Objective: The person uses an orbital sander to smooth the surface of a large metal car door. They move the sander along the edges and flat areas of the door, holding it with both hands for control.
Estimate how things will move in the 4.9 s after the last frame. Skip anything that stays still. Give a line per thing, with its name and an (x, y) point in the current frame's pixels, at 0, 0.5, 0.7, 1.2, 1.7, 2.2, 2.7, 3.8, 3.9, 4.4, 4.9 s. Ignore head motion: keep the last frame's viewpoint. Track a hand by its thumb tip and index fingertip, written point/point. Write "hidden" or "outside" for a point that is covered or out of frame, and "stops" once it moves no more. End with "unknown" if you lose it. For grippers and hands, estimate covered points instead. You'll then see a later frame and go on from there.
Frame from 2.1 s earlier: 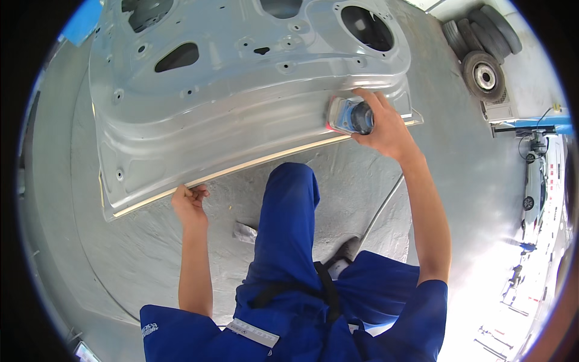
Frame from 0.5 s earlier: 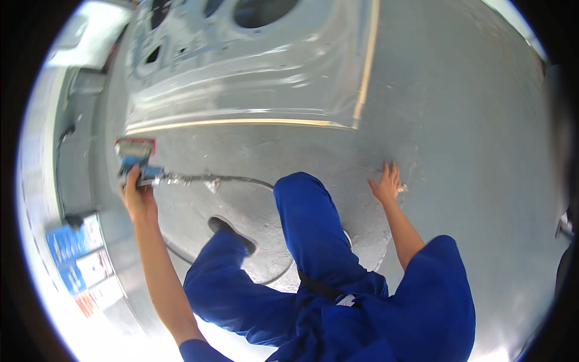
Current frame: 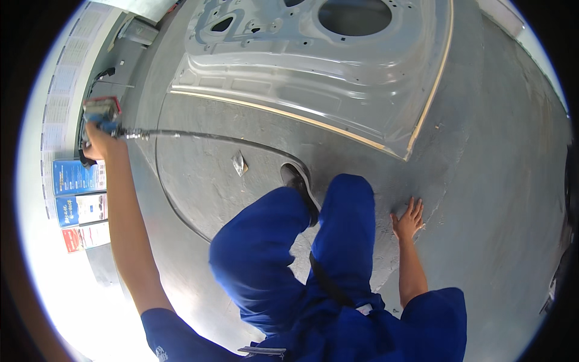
blue pneumatic orbital sander: (103, 119) (146, 112) (112, 142) (157, 114) (289, 108) (293, 97) (286, 97) (217, 87) (234, 87) (210, 86) (280, 88)
left hand: (96, 121)/(91, 134) (144, 110)/(133, 123) (114, 139)/(98, 153) (159, 119)/(141, 127) (287, 110)/(283, 116) (296, 107)/(322, 115) (268, 114)/(295, 103) (271, 119)/(295, 99) (271, 120)/(292, 100) (276, 120)/(298, 100) (273, 120)/(291, 101)
right hand: (393, 215)/(415, 197) (394, 215)/(413, 199) (393, 217)/(413, 198) (360, 167)/(368, 157) (298, 128)/(311, 113) (294, 93)/(316, 101) (278, 91)/(302, 100) (210, 84)/(235, 87) (226, 85)/(251, 90) (205, 87)/(227, 87) (272, 86)/(300, 95)

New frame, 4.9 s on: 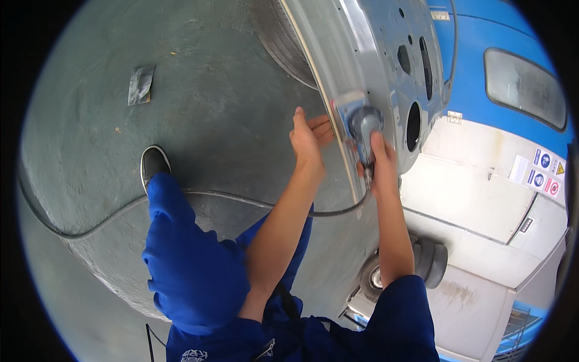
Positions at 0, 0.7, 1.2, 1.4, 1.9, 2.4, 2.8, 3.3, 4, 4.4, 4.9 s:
blue pneumatic orbital sander: (361, 122) (359, 130) (353, 114) (363, 153) (363, 147) (370, 200) (368, 167) (360, 169) (354, 170) (372, 213) (375, 208)
left hand: (297, 111)/(328, 116) (298, 113)/(324, 114) (303, 114)/(327, 117) (301, 114)/(323, 113) (304, 119)/(323, 117) (316, 111)/(317, 113) (322, 100)/(328, 108) (330, 109)/(329, 131) (321, 112)/(316, 132) (335, 102)/(321, 124) (335, 99)/(322, 120)
right hand: (378, 131)/(361, 140) (371, 143)/(361, 146) (358, 131)/(358, 134) (369, 168)/(364, 168) (378, 163)/(364, 164) (378, 216)/(371, 215) (371, 182)/(368, 176) (359, 190)/(364, 186) (344, 196)/(362, 185) (370, 229)/(371, 225) (376, 221)/(375, 221)

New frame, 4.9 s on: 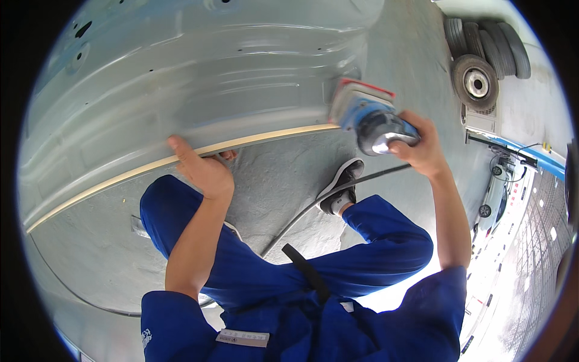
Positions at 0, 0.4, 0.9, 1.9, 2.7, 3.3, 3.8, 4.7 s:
blue pneumatic orbital sander: (371, 119) (355, 126) (327, 157) (312, 151) (296, 151) (73, 205) hidden (107, 226)
left hand: (168, 138)/(203, 129) (177, 139)/(201, 121) (181, 135)/(188, 112) (100, 202)/(117, 164) (92, 211)/(109, 173) (95, 188)/(102, 153) (96, 172)/(101, 147) (114, 270)/(130, 232)
right hand: (380, 150)/(387, 132) (372, 160)/(373, 142) (340, 191)/(347, 172) (330, 174)/(332, 167) (314, 170)/(325, 161) (65, 225)/(96, 184) unknown

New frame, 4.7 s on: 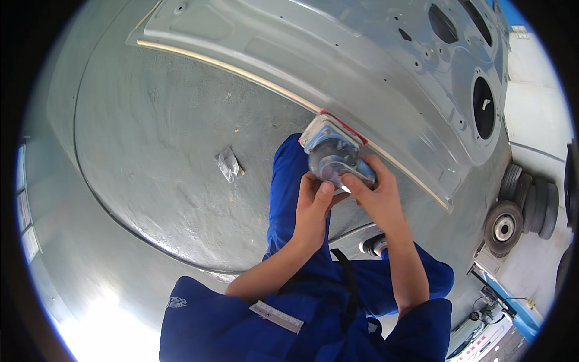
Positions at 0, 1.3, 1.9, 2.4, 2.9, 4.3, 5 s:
blue pneumatic orbital sander: (333, 152) (346, 158) (323, 145) (301, 133) (269, 116) (201, 86) (266, 113)
left hand: (324, 180)/(331, 169) (330, 177)/(331, 180) (298, 159)/(304, 167) (252, 148)/(272, 141) (215, 134)/(240, 121) (170, 104)/(190, 101) (231, 129)/(244, 121)
right hand: (342, 177)/(351, 163) (360, 181)/(361, 175) (342, 164)/(342, 165) (317, 151)/(320, 151) (287, 132)/(293, 140) (196, 102)/(209, 103) (274, 136)/(281, 131)

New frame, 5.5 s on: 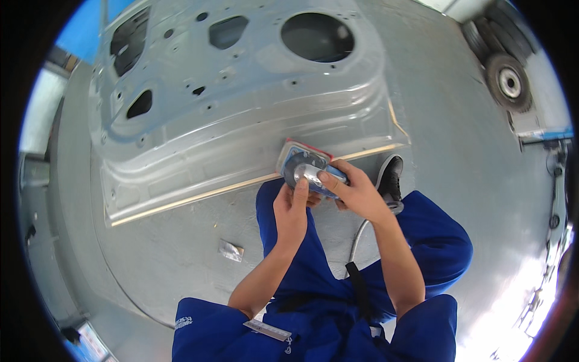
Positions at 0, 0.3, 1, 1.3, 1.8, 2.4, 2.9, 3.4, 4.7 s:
blue pneumatic orbital sander: (306, 168) (303, 161) (206, 133) (291, 143) (237, 134) (286, 167) (333, 145) (331, 151) (335, 146)
left hand: (299, 181)/(305, 182) (302, 175)/(278, 166) (237, 163)/(162, 119) (290, 168)/(272, 126) (238, 165)/(232, 120) (275, 197)/(288, 156) (321, 168)/(336, 136) (316, 170)/(340, 144) (318, 158)/(340, 137)
right hand: (319, 178)/(322, 174) (308, 205)/(321, 171) (374, 119)/(367, 120) (372, 122)/(365, 122) (375, 119)/(369, 119) (381, 120)/(375, 121) (383, 121)/(376, 122) (382, 120)/(375, 121) (379, 120)/(371, 121)

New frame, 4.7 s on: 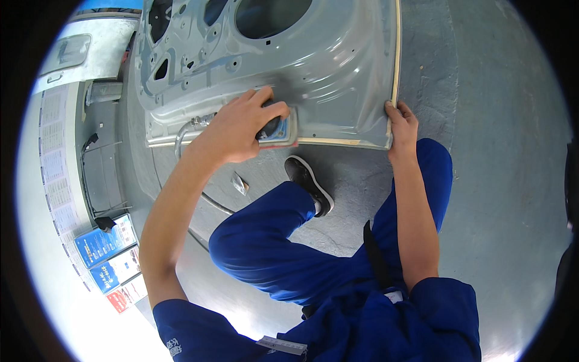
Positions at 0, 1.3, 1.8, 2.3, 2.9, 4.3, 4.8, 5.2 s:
blue pneumatic orbital sander: (274, 127) (218, 138) (246, 132) (266, 129) (280, 138) (220, 117) (262, 109) (260, 118)
left hand: (252, 136)/(280, 119) (205, 147)/(218, 125) (225, 145)/(243, 121) (243, 141)/(262, 118) (257, 151)/(278, 130) (221, 119)/(205, 100) (258, 115)/(244, 92) (253, 127)/(244, 104)

